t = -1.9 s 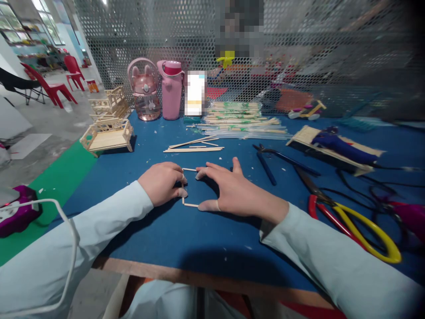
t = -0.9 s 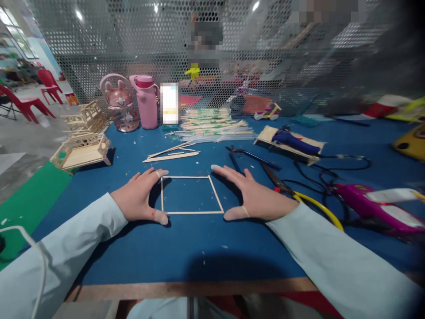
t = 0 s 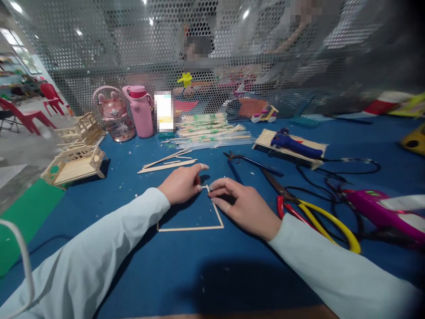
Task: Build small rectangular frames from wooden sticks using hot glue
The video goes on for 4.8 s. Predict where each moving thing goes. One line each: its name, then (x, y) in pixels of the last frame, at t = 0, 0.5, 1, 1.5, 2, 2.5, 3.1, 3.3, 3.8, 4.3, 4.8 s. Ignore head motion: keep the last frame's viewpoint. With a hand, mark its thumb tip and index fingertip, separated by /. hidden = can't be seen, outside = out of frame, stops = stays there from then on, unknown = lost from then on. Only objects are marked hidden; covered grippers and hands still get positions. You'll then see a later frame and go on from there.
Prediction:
left hand: (229, 188)/(238, 170) (228, 187)/(237, 171) (228, 186)/(236, 174) (227, 185)/(236, 175) (230, 193)/(234, 179) (200, 204)/(202, 194) (182, 189)/(190, 175) (182, 199)/(188, 177) (184, 206)/(188, 178) (187, 215)/(188, 175) (188, 217)/(188, 175)
right hand: (246, 198)/(242, 192) (243, 198)/(242, 188) (242, 199)/(241, 191) (242, 199)/(241, 191) (242, 197)/(241, 190) (247, 193)/(245, 186) (200, 232)/(203, 226) (203, 229)/(203, 221) (212, 223)/(205, 220) (209, 222)/(204, 223) (208, 223)/(205, 224)

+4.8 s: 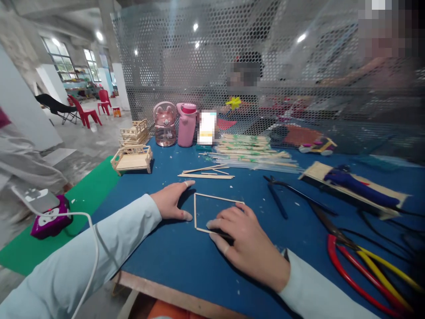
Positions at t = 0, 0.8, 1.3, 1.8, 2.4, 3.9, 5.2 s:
left hand: (220, 221)/(224, 183) (225, 228)/(226, 187) (225, 227)/(227, 187) (225, 227)/(227, 188) (226, 219)/(226, 189) (231, 234)/(232, 193) (226, 214)/(233, 198)
right hand: (242, 231)/(238, 231) (242, 229)/(238, 235) (240, 229)/(237, 236) (240, 229)/(237, 235) (258, 219)/(253, 218) (286, 244)/(285, 245) (240, 232)/(234, 232)

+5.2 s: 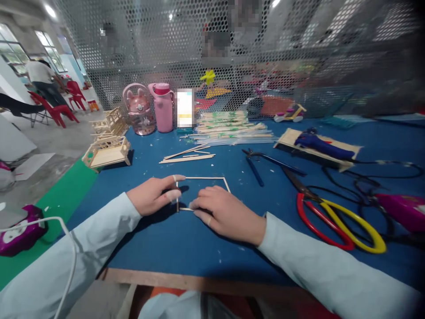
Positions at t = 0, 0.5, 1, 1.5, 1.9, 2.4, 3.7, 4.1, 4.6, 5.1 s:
left hand: (210, 197)/(216, 181) (211, 209)/(217, 185) (213, 211)/(218, 184) (203, 185)/(213, 167) (213, 201)/(213, 195) (214, 203)/(214, 195) (203, 176)/(197, 171) (203, 180)/(201, 163) (202, 172)/(196, 166) (198, 170)/(222, 172)
right hand: (226, 211)/(221, 212) (225, 210)/(219, 212) (225, 208)/(221, 214) (226, 208)/(221, 210) (218, 210)/(215, 212) (218, 208)/(214, 214) (280, 158)/(275, 160) (271, 165)/(267, 167) (265, 169)/(261, 171) (227, 194)/(220, 195)

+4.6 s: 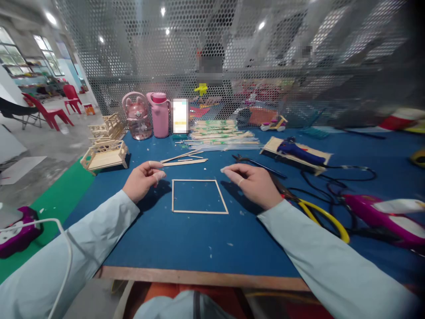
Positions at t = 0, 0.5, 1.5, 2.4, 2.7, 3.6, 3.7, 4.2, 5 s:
left hand: (198, 175)/(193, 169) (195, 170)/(217, 174) (221, 200)/(223, 180) (211, 186)/(211, 182) (206, 187)/(206, 172) (204, 214)/(208, 176) (204, 214)/(207, 178) (203, 215)/(208, 179) (204, 216)/(205, 180)
right hand: (255, 172)/(252, 174) (221, 194)/(214, 194) (208, 207)/(205, 213) (214, 200)/(215, 214) (247, 167)/(245, 153) (252, 215)/(245, 168) (252, 215)/(245, 170) (254, 219)/(242, 179) (254, 220)/(242, 179)

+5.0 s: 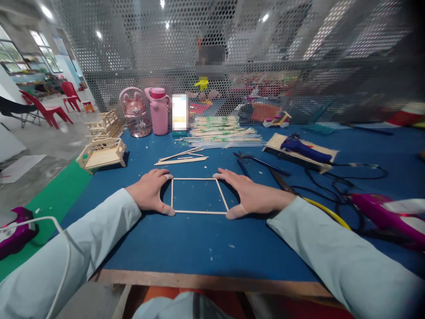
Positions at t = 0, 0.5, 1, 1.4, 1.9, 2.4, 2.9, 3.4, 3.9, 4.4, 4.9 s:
right hand: (254, 219)/(242, 177) (254, 217)/(241, 177) (255, 218)/(242, 179) (256, 218)/(244, 181) (256, 218)/(242, 180) (257, 219)/(243, 179) (246, 191)/(243, 174) (257, 180)/(244, 170) (258, 181)/(246, 169) (268, 174)/(252, 159) (265, 236)/(211, 169)

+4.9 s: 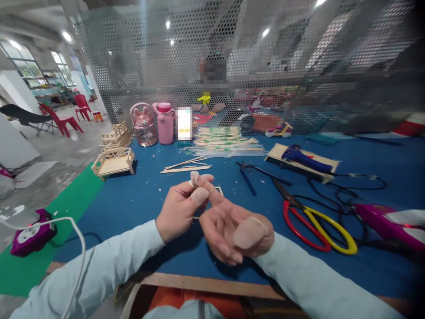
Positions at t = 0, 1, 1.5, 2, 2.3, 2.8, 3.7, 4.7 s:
left hand: (239, 187)/(243, 182) (231, 187)/(245, 188) (230, 185)/(244, 186) (256, 216)/(256, 197) (203, 176)/(206, 175) (208, 187)/(210, 186) (203, 184)/(208, 179) (240, 223)/(237, 193)
right hand: (264, 238)/(217, 178) (228, 245)/(213, 185) (230, 220)/(214, 185) (229, 228)/(216, 182) (222, 214)/(217, 203) (216, 216)/(216, 219) (264, 196)/(261, 196) (254, 189)/(246, 190)

